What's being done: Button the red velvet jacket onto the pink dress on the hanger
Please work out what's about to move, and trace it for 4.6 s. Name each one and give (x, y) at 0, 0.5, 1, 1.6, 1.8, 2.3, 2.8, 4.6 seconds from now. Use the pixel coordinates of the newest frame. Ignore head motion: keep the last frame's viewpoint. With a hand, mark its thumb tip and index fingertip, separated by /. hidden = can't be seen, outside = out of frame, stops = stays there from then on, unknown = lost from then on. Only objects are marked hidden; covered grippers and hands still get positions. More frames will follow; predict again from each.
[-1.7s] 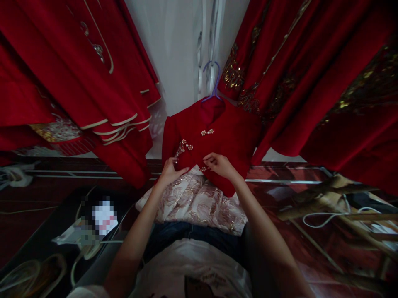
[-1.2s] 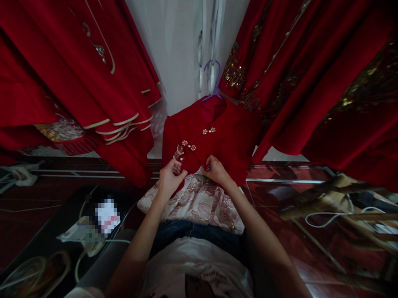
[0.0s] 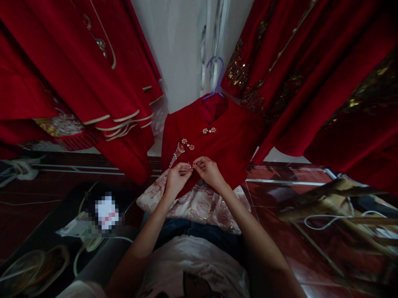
red velvet jacket: (210, 139) (210, 139) (210, 139) (210, 139) (210, 140) (211, 141) (212, 141) (210, 120)
left hand: (192, 170)/(190, 167) (191, 170)/(190, 167) (188, 168)/(188, 165) (193, 167)/(192, 168) (192, 156)/(190, 148) (189, 146)/(190, 145) (208, 135)/(210, 129) (182, 126)/(179, 122)
right hand: (196, 166)/(193, 164) (195, 165)/(193, 164) (208, 156)/(206, 156) (206, 158)/(204, 158) (208, 158)/(205, 157) (209, 157)/(207, 157) (210, 157)/(207, 156) (246, 106)/(252, 116)

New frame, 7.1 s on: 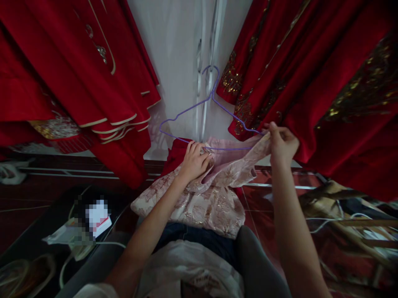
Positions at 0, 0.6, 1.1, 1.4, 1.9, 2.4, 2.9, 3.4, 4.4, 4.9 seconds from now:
red velvet jacket: (177, 153) (177, 153) (177, 153) (177, 153) (177, 153) (177, 153) (177, 153) (169, 157) (151, 151) (177, 147)
pink brocade dress: (201, 189) (201, 189) (200, 183) (199, 182) (200, 182) (200, 182) (200, 179) (201, 179) (203, 180) (203, 182)
left hand: (211, 157)/(210, 157) (212, 159)/(211, 159) (157, 136)/(157, 138) (154, 135)/(155, 137) (149, 133)/(152, 136) (151, 132)/(152, 138) (172, 110)/(172, 116) (167, 139)/(171, 140) (164, 115)/(164, 117) (198, 99)/(196, 106)
right hand: (270, 124)/(267, 126) (237, 118)/(236, 125) (242, 114)/(243, 124) (242, 114)/(242, 123) (244, 114)/(245, 121) (244, 114)/(245, 120) (243, 115)/(243, 123) (242, 115)/(242, 126) (245, 113)/(245, 122) (244, 113)/(244, 122)

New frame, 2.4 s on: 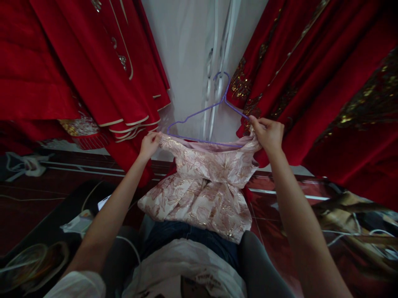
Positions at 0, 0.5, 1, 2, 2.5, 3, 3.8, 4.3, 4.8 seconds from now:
red velvet jacket: (173, 168) (173, 168) (177, 157) (162, 150) (187, 148) (184, 146) (180, 141) (199, 127) (208, 128)
left hand: (161, 133)/(162, 139) (182, 113)/(181, 119) (175, 140)/(178, 141) (174, 117)/(174, 119) (208, 103)/(205, 110) (196, 116)/(193, 122) (191, 116)/(189, 122) (194, 125)/(193, 126) (196, 127)/(196, 127)

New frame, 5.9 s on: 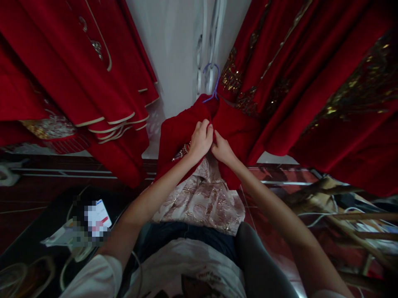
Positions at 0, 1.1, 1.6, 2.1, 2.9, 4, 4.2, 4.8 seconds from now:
left hand: (211, 127)/(211, 131) (209, 144)/(208, 141) (210, 144)/(210, 140) (210, 142)/(212, 140) (202, 146)/(212, 153) (188, 155)/(179, 149) (186, 152)/(181, 149) (183, 149)/(182, 146)
right hand: (213, 144)/(209, 135) (215, 141)/(215, 137) (213, 143)/(213, 133) (214, 141)/(213, 132) (220, 156)/(222, 143) (219, 159)/(218, 152) (209, 147)/(209, 142) (186, 147)/(185, 146)

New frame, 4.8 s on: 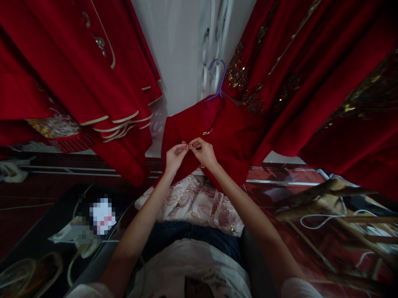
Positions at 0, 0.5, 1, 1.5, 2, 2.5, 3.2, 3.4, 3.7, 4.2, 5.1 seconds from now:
left hand: (188, 149)/(186, 145) (188, 151)/(186, 147) (187, 165)/(185, 164) (198, 172)/(200, 166) (197, 173)/(195, 170) (198, 173)/(197, 169) (199, 172)/(198, 170) (197, 171)/(197, 168) (186, 166)/(187, 164) (200, 172)/(197, 171) (191, 150)/(191, 148)
right hand: (191, 147)/(190, 145) (192, 147)/(190, 146) (204, 174)/(208, 165) (211, 173)/(213, 167) (199, 171)/(199, 165) (200, 169)/(199, 165) (202, 167)/(200, 165) (206, 165)/(204, 162) (222, 153)/(221, 153) (206, 175)/(204, 169) (206, 174)/(207, 168)

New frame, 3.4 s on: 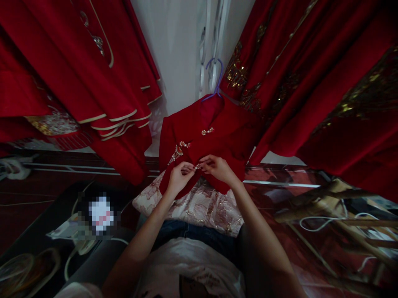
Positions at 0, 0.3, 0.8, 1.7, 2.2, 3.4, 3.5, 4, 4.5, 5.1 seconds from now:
red velvet jacket: (208, 140) (208, 140) (208, 140) (209, 143) (211, 143) (210, 117) (211, 117) (180, 147) stops
pink brocade dress: (196, 204) (196, 204) (196, 204) (196, 204) (196, 204) (196, 204) (196, 204) (202, 180) (202, 179) (202, 183)
left hand: (193, 171)/(193, 167) (182, 165)/(184, 163) (196, 172)/(194, 171) (188, 149)/(188, 147) (208, 135)/(209, 132) (187, 122)/(185, 119) unknown
right hand: (202, 164)/(200, 162) (218, 153)/(217, 152) (202, 174)/(201, 168) (202, 174)/(203, 167) (218, 183)/(215, 174) (242, 110)/(249, 109) (247, 107)/(252, 109) (250, 109)/(249, 124) (265, 123)/(263, 123) (250, 136)/(246, 139)

